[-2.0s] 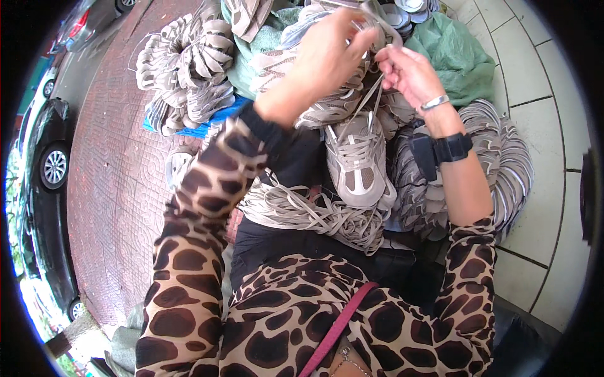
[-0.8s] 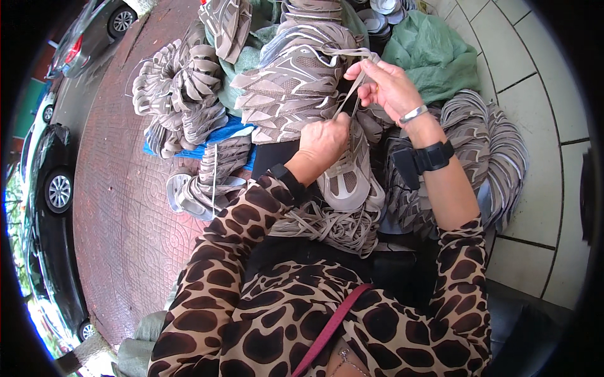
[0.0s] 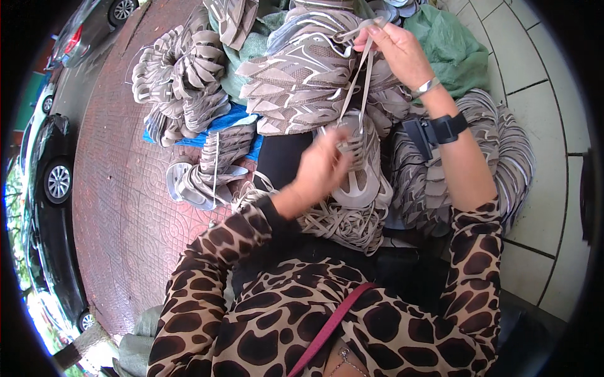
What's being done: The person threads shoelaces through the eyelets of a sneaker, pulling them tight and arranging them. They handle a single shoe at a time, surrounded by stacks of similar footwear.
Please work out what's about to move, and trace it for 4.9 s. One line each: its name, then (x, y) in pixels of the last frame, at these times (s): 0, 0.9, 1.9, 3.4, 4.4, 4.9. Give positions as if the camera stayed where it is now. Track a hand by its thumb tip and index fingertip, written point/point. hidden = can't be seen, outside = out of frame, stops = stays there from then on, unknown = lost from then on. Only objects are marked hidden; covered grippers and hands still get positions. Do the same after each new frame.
flat beige shoelace: (361, 75) (352, 119) (340, 136) (361, 139) (361, 131) (351, 132)
left hand: (349, 161)/(350, 139) (298, 70)/(306, 79) (300, 152)/(300, 132) (325, 144)/(336, 130) (331, 145)/(328, 142) (345, 107)/(342, 107)
right hand: (371, 28)/(360, 37) (366, 83)/(353, 98) (382, 138)/(369, 115) (373, 129)/(372, 120) (362, 91)/(358, 94) (359, 104)/(347, 107)

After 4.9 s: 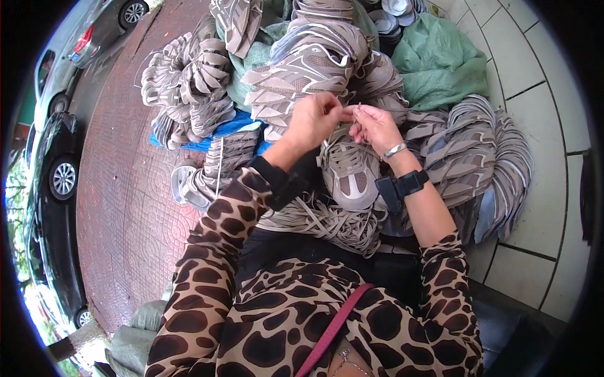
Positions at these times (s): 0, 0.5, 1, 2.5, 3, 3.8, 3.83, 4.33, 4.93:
flat beige shoelace: (347, 137) (349, 112) (350, 92) (342, 109) (367, 131) (344, 145) (343, 145) (338, 147) (347, 144)
left hand: (341, 112)/(338, 112) (333, 85)/(330, 79) (352, 42)/(361, 64) (342, 30)/(350, 37) (331, 144)/(328, 141) (280, 158)/(288, 152) (271, 159)/(279, 152) (253, 156)/(259, 154) (314, 148)/(310, 148)
right hand: (355, 110)/(344, 113) (357, 70)/(349, 76) outside (341, 74)/(328, 84) (457, 76)/(446, 63) (392, 117)/(391, 111) (385, 122)/(385, 115) (368, 131)/(369, 123) (368, 131)/(364, 126)

